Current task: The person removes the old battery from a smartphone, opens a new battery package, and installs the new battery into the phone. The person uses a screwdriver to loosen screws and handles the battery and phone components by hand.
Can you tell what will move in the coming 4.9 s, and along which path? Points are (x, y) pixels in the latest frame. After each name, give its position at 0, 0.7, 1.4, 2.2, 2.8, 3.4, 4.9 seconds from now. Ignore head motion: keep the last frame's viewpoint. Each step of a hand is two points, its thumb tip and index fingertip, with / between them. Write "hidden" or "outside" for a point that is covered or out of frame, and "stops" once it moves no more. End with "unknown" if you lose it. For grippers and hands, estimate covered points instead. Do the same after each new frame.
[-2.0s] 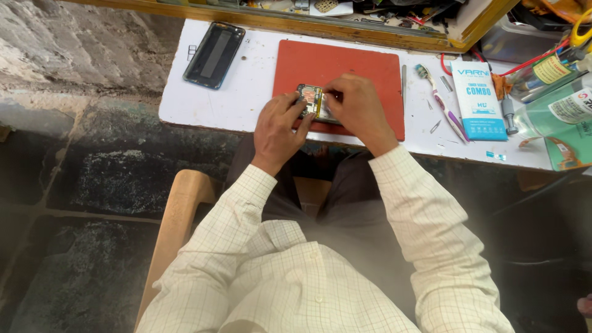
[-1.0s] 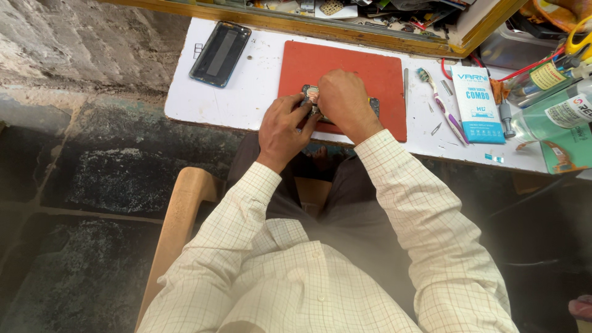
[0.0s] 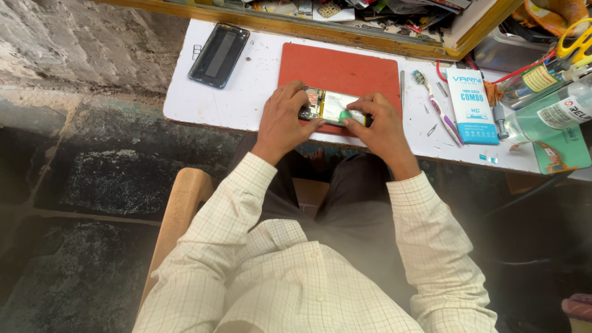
worn silver battery with green tab: (343, 108) (352, 73) (281, 58) (261, 61) (263, 66) stops
white and blue Varni Combo box: (472, 105) (472, 105) (472, 105) (472, 105) (471, 98) (479, 93) (470, 94)
left hand: (320, 122)/(305, 104) (323, 122)/(313, 90) (317, 123)/(309, 89) (326, 118)/(316, 83) (322, 120)/(315, 87) (321, 117)/(313, 83) (298, 98)/(297, 93)
right hand: (346, 123)/(351, 109) (374, 55)/(377, 57) (285, 49)/(289, 42) (240, 78)/(245, 71) (456, 98)/(485, 90) (464, 106)/(501, 88) (459, 104)/(483, 94)

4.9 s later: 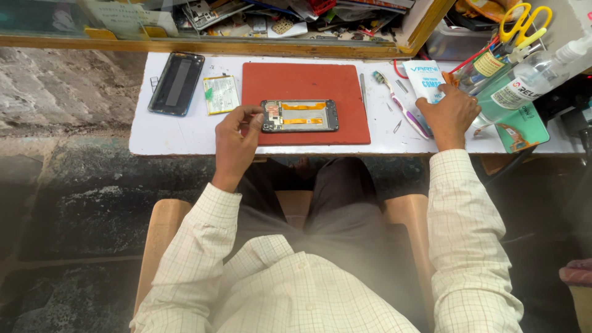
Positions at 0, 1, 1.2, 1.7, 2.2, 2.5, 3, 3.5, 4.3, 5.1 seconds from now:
worn silver battery with green tab: (221, 94) (221, 94) (221, 94) (221, 94) (221, 94) (221, 94) (221, 94) (221, 94) (221, 94) (231, 80)
teal BF3 battery box: hidden hidden hidden outside outside outside outside outside (350, 110) (361, 93)
left hand: (262, 117)/(261, 112) (257, 110)/(257, 100) (262, 108)/(261, 97) (253, 104)/(251, 100) (241, 106)/(240, 102) (246, 106)/(245, 104) (262, 113)/(250, 98) (256, 125)/(256, 117) (250, 102)/(226, 66) (232, 71)/(218, 58)
right hand: (421, 101)/(441, 89) (378, 186)/(377, 178) (379, 195)/(379, 189) (392, 189)/(394, 184) outside outside outside (524, 144)/(591, 124) (362, 137)/(363, 123) (364, 118)/(368, 105)

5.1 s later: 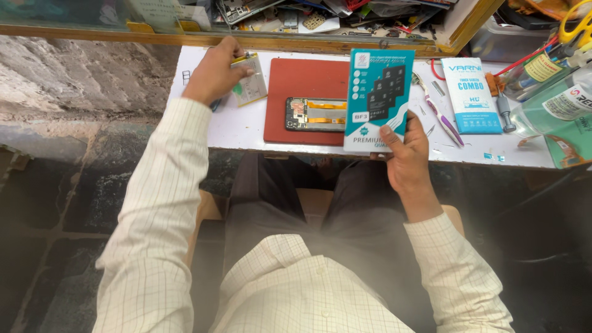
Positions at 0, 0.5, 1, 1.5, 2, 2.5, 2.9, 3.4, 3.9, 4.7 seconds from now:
worn silver battery with green tab: (249, 80) (311, 82) (303, 83) (301, 83) (301, 85) (302, 84) (299, 82) (254, 90) (254, 96) (249, 94)
teal BF3 battery box: (378, 101) (377, 61) (368, 60) (364, 62) (365, 62) (370, 61) (373, 63) (375, 64) (373, 65) (364, 80)
left hand: (251, 70)/(238, 56) (292, 81)/(293, 73) (291, 80)/(293, 77) (288, 78)/(288, 79) (289, 79)/(288, 79) (292, 81)/(288, 78) (291, 86)/(280, 73) (253, 80)/(247, 63) (257, 88)/(255, 75) (361, 73)/(356, 57)
right hand: (385, 125)/(391, 110) (385, 92)/(391, 68) (379, 92)/(385, 68) (378, 92)/(384, 70) (378, 93)/(384, 69) (380, 93)/(385, 71) (381, 92)/(387, 70) (383, 93)/(388, 69) (382, 93)/(388, 70) (372, 103)/(385, 90)

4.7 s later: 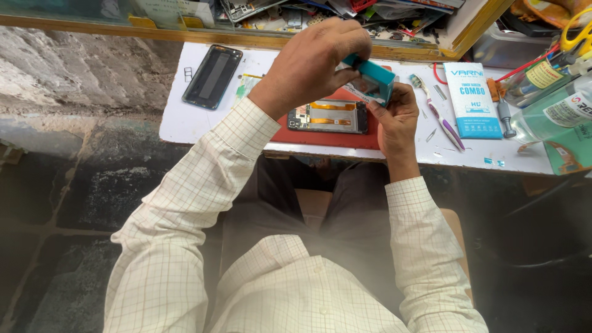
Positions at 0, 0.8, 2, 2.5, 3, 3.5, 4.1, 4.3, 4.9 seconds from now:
new silver battery with green tab and round sticker: hidden hidden hidden hidden (358, 87) (436, 69) (436, 87) (429, 85) (429, 85)
teal BF3 battery box: (368, 79) (375, 87) (327, 59) (297, 67) (277, 76) (297, 81) (307, 144) (330, 150) (463, 77)
clear plastic battery tray: hidden hidden hidden hidden (364, 83) (438, 66) (436, 88) (428, 92) (428, 92)
left hand: (363, 72)/(359, 55) (357, 75)/(356, 71) (351, 85)/(355, 81) (341, 106)/(355, 97) (304, 102)/(345, 53) (316, 106)/(307, 29) (331, 112)/(290, 62) (343, 113)/(310, 75) (329, 106)/(309, 82)
right hand: (372, 102)/(385, 89) (375, 99)/(391, 92) (354, 100)/(360, 81) (347, 103)/(339, 106) (402, 83)/(388, 83) (459, 59)/(474, 52) (450, 63)/(470, 48) (403, 103)/(403, 93) (466, 135)/(493, 118)

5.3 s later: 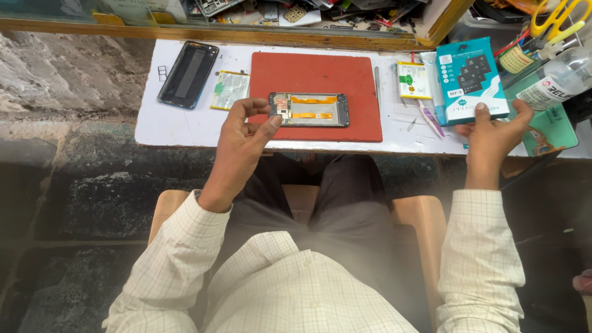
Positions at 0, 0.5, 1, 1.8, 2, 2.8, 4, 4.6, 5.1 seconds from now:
new silver battery with green tab and round sticker: (414, 80) (414, 80) (408, 76) (402, 78) (327, 122) (320, 130) (315, 124) (317, 133) (321, 117)
teal BF3 battery box: (472, 80) (453, 86) stops
left hand: (278, 119)/(268, 104) (276, 149)/(269, 136) (269, 159)/(264, 148) (284, 155)/(281, 146) (311, 138)/(314, 129) (326, 127)/(326, 119) (329, 130)/(327, 119) (327, 133)/(329, 100) (321, 116)/(320, 106)
right hand: (480, 106)/(509, 101) (417, 93)/(428, 78) (405, 101)/(406, 57) (424, 91)/(430, 70) (359, 139)/(347, 120) (343, 135)/(345, 123) (333, 131)/(341, 124) (348, 138)/(347, 141) (339, 125)/(345, 115)

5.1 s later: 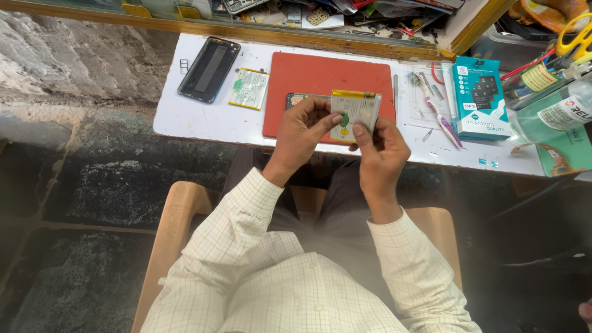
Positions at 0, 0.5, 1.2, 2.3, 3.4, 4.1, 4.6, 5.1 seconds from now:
new silver battery with green tab and round sticker: (354, 117) (351, 107) (341, 93) (346, 99) (342, 100) stops
left hand: (338, 117)/(337, 108) (312, 125)/(302, 89) (329, 104)/(331, 96) (326, 100)/(326, 94) (329, 104)/(328, 96) stops
right hand: (356, 127)/(363, 118) (367, 118)/(360, 111) (359, 84)/(360, 73) (356, 95)/(366, 72) (351, 87)/(350, 83) (351, 89)/(351, 89) (349, 86)/(352, 89) (346, 87)/(362, 87)

